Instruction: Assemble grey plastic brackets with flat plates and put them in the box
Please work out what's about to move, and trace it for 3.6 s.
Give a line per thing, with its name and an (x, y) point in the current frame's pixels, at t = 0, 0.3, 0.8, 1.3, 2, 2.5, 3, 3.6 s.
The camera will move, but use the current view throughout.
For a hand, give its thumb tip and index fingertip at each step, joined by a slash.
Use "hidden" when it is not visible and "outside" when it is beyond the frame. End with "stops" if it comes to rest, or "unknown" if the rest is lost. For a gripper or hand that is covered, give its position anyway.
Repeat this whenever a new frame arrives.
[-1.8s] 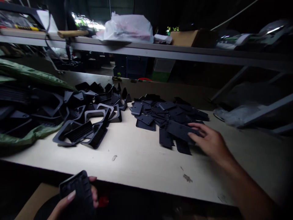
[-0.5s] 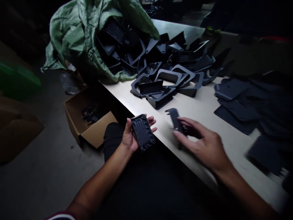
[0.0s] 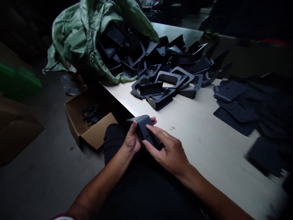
grey ribbed plastic bracket: (140, 125) (139, 125) (144, 128) (143, 133) (136, 121) (131, 113) (127, 110) (123, 108)
flat grey plate with hole: (151, 136) (148, 136) (151, 139) (150, 141) (148, 138) (146, 123) (141, 111) (134, 99)
left hand: (135, 119)/(150, 119) (137, 122)/(149, 118) (141, 120)/(158, 118) (141, 112)/(142, 118) unknown
right hand: (146, 141)/(146, 125) (146, 142)/(147, 126) (151, 135)/(147, 132) (147, 142)/(147, 136) (159, 129)/(154, 134) (153, 106)/(158, 124) (137, 94)/(147, 111) (144, 96)/(139, 106)

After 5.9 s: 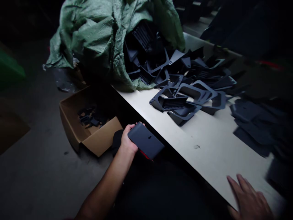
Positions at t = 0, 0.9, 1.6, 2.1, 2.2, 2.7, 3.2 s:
grey ribbed plastic bracket: (135, 131) (158, 132) (212, 144) (219, 154) (220, 159) (224, 169) hidden
flat grey plate with hole: (147, 142) (170, 151) (226, 170) (246, 183) (251, 189) (255, 185) (265, 169)
left hand: (135, 125)/(138, 124) (165, 127)/(165, 126) (214, 136)/(226, 138) (222, 147)/(217, 149) (226, 149)/(220, 150) (243, 159)/(215, 160) (244, 162)/(229, 164)

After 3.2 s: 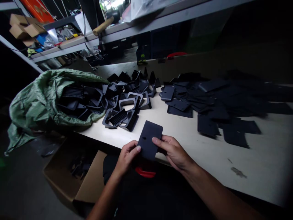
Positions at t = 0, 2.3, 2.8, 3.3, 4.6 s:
grey ribbed plastic bracket: (130, 122) (130, 122) (130, 122) (131, 119) (134, 128)
left hand: (138, 144)/(140, 148) (106, 162)/(108, 160) (104, 142)/(103, 140) (132, 125)/(129, 121) (137, 120)/(144, 113)

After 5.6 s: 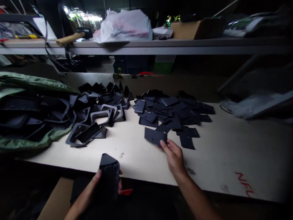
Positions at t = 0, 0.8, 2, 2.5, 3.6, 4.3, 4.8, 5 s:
grey ribbed plastic bracket: hidden (101, 169) (99, 156) (104, 161) (104, 165) (104, 164) (110, 161) (106, 164)
flat grey plate with hole: (155, 136) (139, 139) (107, 166) (109, 170) (109, 172) (112, 171) (123, 168) (120, 168)
right hand: (161, 140)/(159, 139) (135, 147)/(138, 136) (104, 170)/(106, 153) (100, 171)/(103, 168) (99, 177)/(102, 167) (112, 169)/(112, 165) (122, 154)/(127, 167) (117, 151)/(127, 165)

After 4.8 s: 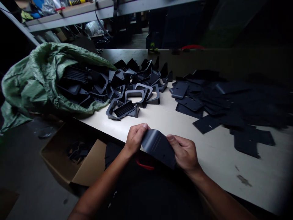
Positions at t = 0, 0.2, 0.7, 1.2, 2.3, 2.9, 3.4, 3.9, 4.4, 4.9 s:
grey ribbed plastic bracket: (147, 139) (144, 140) (139, 143) (139, 138) (144, 137) (143, 139) (143, 140) (140, 139) (136, 137) (141, 140)
flat grey plate with hole: (161, 149) (160, 148) (157, 144) (150, 129) (151, 147) (149, 148) (150, 150) (145, 150) (145, 152) (147, 152)
left hand: (147, 122)/(150, 132) (144, 122)/(146, 135) (148, 130)/(139, 139) (140, 131)/(136, 138) (144, 127)/(144, 126) (142, 128)/(143, 127) (141, 126)/(143, 128) (138, 127)/(140, 128) (138, 127)/(138, 129) (141, 124)/(144, 129)
right hand: (167, 136)/(168, 149) (164, 131)/(170, 147) (156, 125)/(159, 134) (155, 131)/(151, 136) (145, 150)/(145, 134) (144, 150)/(144, 133) (143, 152)/(145, 134) (148, 150)/(145, 143) (152, 150)/(146, 145) (153, 152)/(144, 147)

